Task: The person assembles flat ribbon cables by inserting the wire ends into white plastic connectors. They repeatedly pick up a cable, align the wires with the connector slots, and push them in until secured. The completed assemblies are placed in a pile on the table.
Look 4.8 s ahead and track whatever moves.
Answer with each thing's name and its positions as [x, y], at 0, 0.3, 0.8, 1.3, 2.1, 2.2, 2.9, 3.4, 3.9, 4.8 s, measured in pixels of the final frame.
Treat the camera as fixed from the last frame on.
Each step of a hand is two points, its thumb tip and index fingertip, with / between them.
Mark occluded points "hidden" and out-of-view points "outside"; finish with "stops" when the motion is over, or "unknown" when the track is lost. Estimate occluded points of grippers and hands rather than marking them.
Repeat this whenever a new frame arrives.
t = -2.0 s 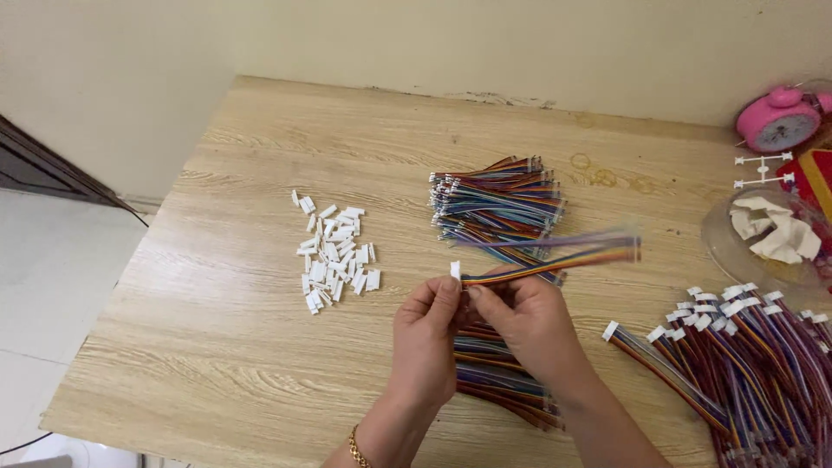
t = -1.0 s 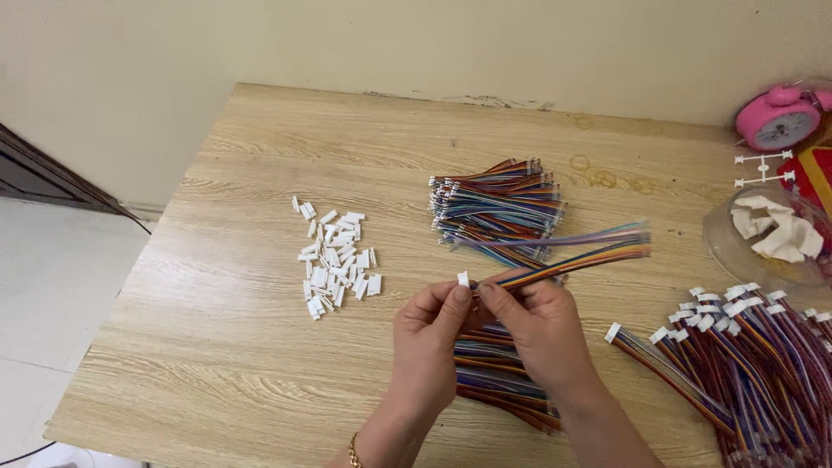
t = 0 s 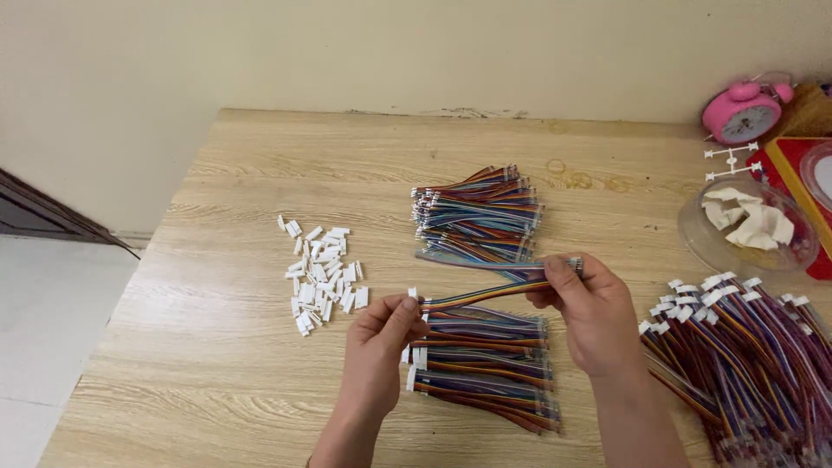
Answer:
multicolored ribbon cable with white connector: [497, 287] [484, 299] [492, 318] [509, 317] [483, 324] [487, 320] [489, 316] [491, 315] [506, 312] [505, 319]
left hand: [407, 304]/[418, 306] [422, 282]/[395, 247] [487, 319]/[488, 324] [442, 318]/[440, 325] [458, 306]/[460, 316] [449, 294]/[463, 312] [470, 308]/[472, 306] [469, 303]/[470, 306] [452, 307]/[452, 289] [451, 308]/[462, 315]
right hand: [554, 263]/[540, 269] [532, 278]/[521, 285] [513, 304]/[508, 309] [575, 291]/[562, 291] [488, 324]/[490, 318] [493, 320]/[494, 320] [496, 317]/[499, 318] [490, 320]/[488, 315] [499, 308]/[497, 308] [490, 319]/[494, 322]

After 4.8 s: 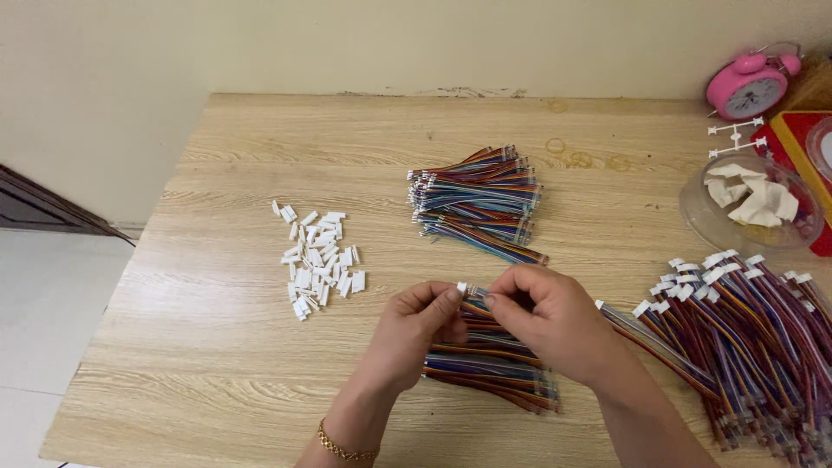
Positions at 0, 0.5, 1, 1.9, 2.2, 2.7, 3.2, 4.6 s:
multicolored ribbon cable with white connector: [507, 300] [512, 303] [515, 304] [525, 310] [524, 307] [528, 306] [531, 306] [515, 303]
left hand: [452, 291]/[463, 298] [452, 292]/[464, 295] [454, 295]/[466, 299] [465, 297]/[475, 293] [467, 298]/[477, 294] [473, 301]/[483, 298] [477, 302]/[486, 296] [462, 305]/[471, 304]

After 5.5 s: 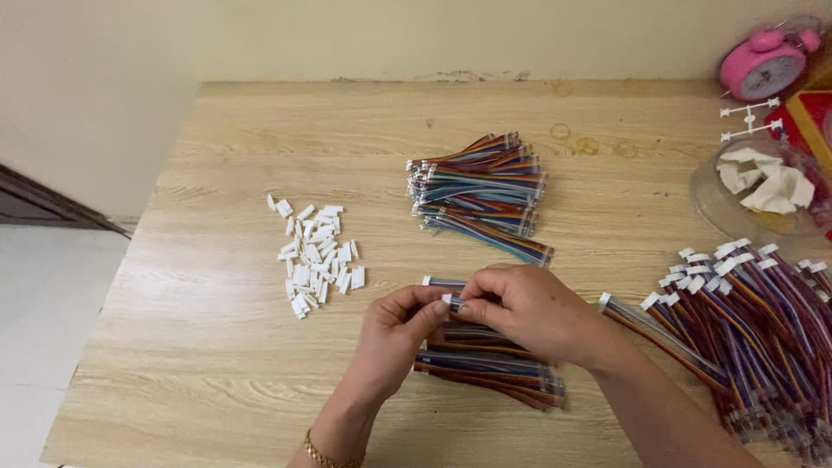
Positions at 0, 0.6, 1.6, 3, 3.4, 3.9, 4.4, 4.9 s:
multicolored ribbon cable with white connector: [491, 304] [485, 281] [485, 281] [485, 281] [485, 281] [485, 281] hidden hidden
multicolored ribbon cable: hidden [492, 229] [415, 245] [433, 251] [438, 251] [457, 256] [483, 271] [484, 284]
left hand: [442, 305]/[450, 299] [473, 316]/[458, 267] [447, 256]/[465, 258] [457, 264]/[471, 265] [434, 255]/[452, 250] [387, 248]/[400, 239] [440, 260]/[446, 246] [449, 266]/[458, 257]
right hand: [465, 310]/[471, 303] [523, 260]/[543, 233] [498, 276]/[509, 232] [497, 271]/[493, 263] [498, 273]/[494, 271] [512, 268]/[510, 272] [464, 272]/[461, 258] [466, 281]/[459, 279]

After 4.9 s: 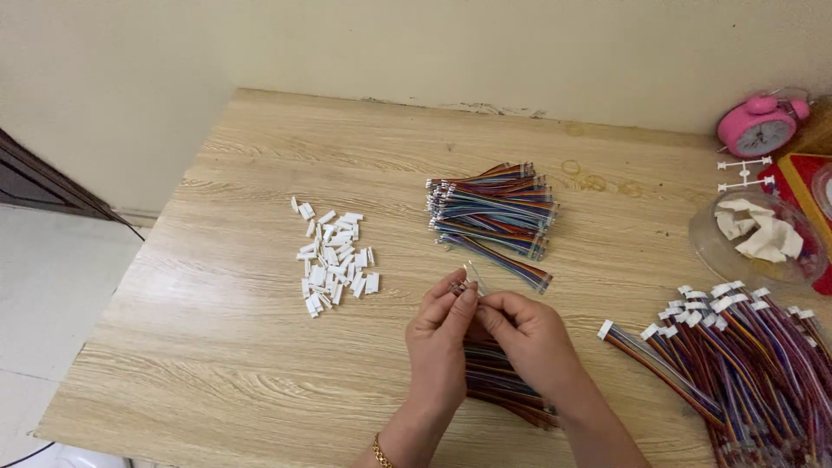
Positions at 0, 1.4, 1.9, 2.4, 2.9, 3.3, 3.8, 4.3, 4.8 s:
multicolored ribbon cable: [501, 316] [514, 322] [518, 329] [521, 332] [526, 325] [524, 316] [522, 316] [516, 321] [518, 323]
white plastic connector: hidden hidden hidden hidden hidden hidden hidden [370, 291] [417, 306]
left hand: [468, 295]/[477, 287] [475, 300]/[483, 300] [469, 302]/[475, 302] [473, 302]/[479, 302] [471, 305]/[481, 299] [462, 304]/[477, 302] [474, 302]/[486, 299] [386, 299]/[362, 289] [376, 284]/[372, 280]
right hand: [482, 311]/[474, 308] [501, 320]/[494, 321] [494, 323]/[495, 319] [495, 328]/[494, 328] [503, 326]/[500, 327] [495, 320]/[491, 315] [494, 315]/[489, 315] [486, 319]/[489, 324] [492, 324]/[489, 334]

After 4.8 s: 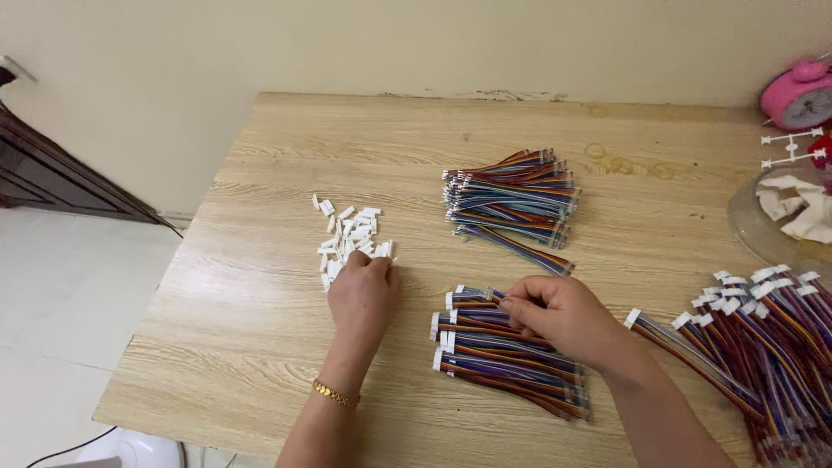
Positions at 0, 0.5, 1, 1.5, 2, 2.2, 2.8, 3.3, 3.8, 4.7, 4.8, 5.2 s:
multicolored ribbon cable: [533, 304] [539, 299] [537, 319] [537, 320] [538, 321] [540, 322] [545, 321] [547, 320] [561, 331] [581, 331] stops
white plastic connector: [432, 288] [490, 305] [480, 298] [483, 300] [484, 303] [484, 304] [486, 305] [484, 305] [485, 303] [495, 302] stops
left hand: [392, 269]/[389, 265] [481, 310]/[496, 301] [467, 295]/[480, 291] [471, 298]/[486, 281] [475, 303]/[484, 285] [476, 304]/[487, 287] [479, 307]/[487, 290] [478, 309]/[486, 289] [480, 308]/[486, 287] [493, 309]/[497, 285] [491, 308]/[499, 294] [491, 305]/[504, 306]
right hand: [506, 305]/[504, 315] [514, 296]/[508, 304] [503, 316]/[510, 329] [506, 320]/[517, 337] [508, 323]/[521, 335] [504, 322]/[517, 330] [511, 323]/[524, 335] [513, 322]/[522, 335] [512, 323]/[519, 325] [519, 326]/[527, 318] [520, 325]/[527, 319] [519, 316]/[527, 316]

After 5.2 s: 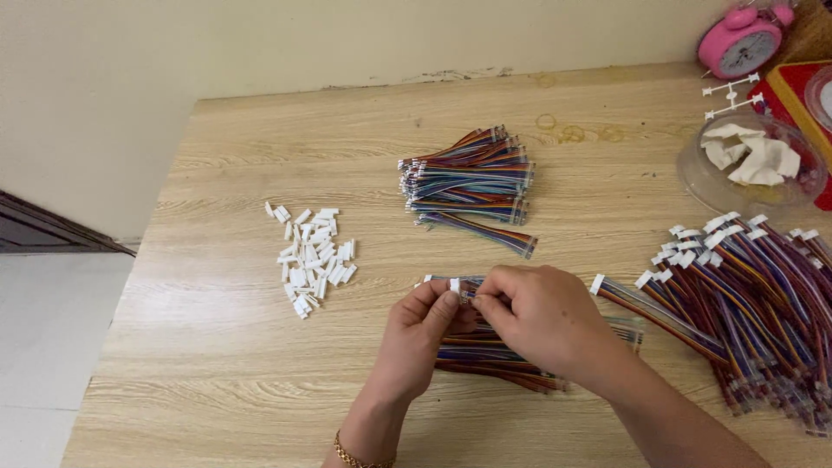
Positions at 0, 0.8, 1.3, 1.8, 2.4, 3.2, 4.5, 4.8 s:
multicolored ribbon cable: [541, 311] [546, 305] [540, 295] [528, 300] [531, 300] [527, 319] hidden [519, 281]
white plastic connector: [455, 287] [463, 286] [461, 288] [461, 292] [467, 289] [463, 284] hidden [443, 270]
left hand: [453, 294]/[466, 293] [462, 293]/[476, 292] [458, 295]/[469, 292] [453, 295]/[466, 291] [462, 299]/[472, 295] [456, 289]/[465, 282] [447, 269]/[443, 267] [436, 276]/[449, 276]
right hand: [478, 301]/[486, 300] [484, 299]/[491, 296] [479, 308]/[492, 306] [484, 307]/[496, 315] [486, 310]/[496, 315] [481, 300]/[480, 309] [480, 315]/[482, 308] [458, 289]/[468, 287]

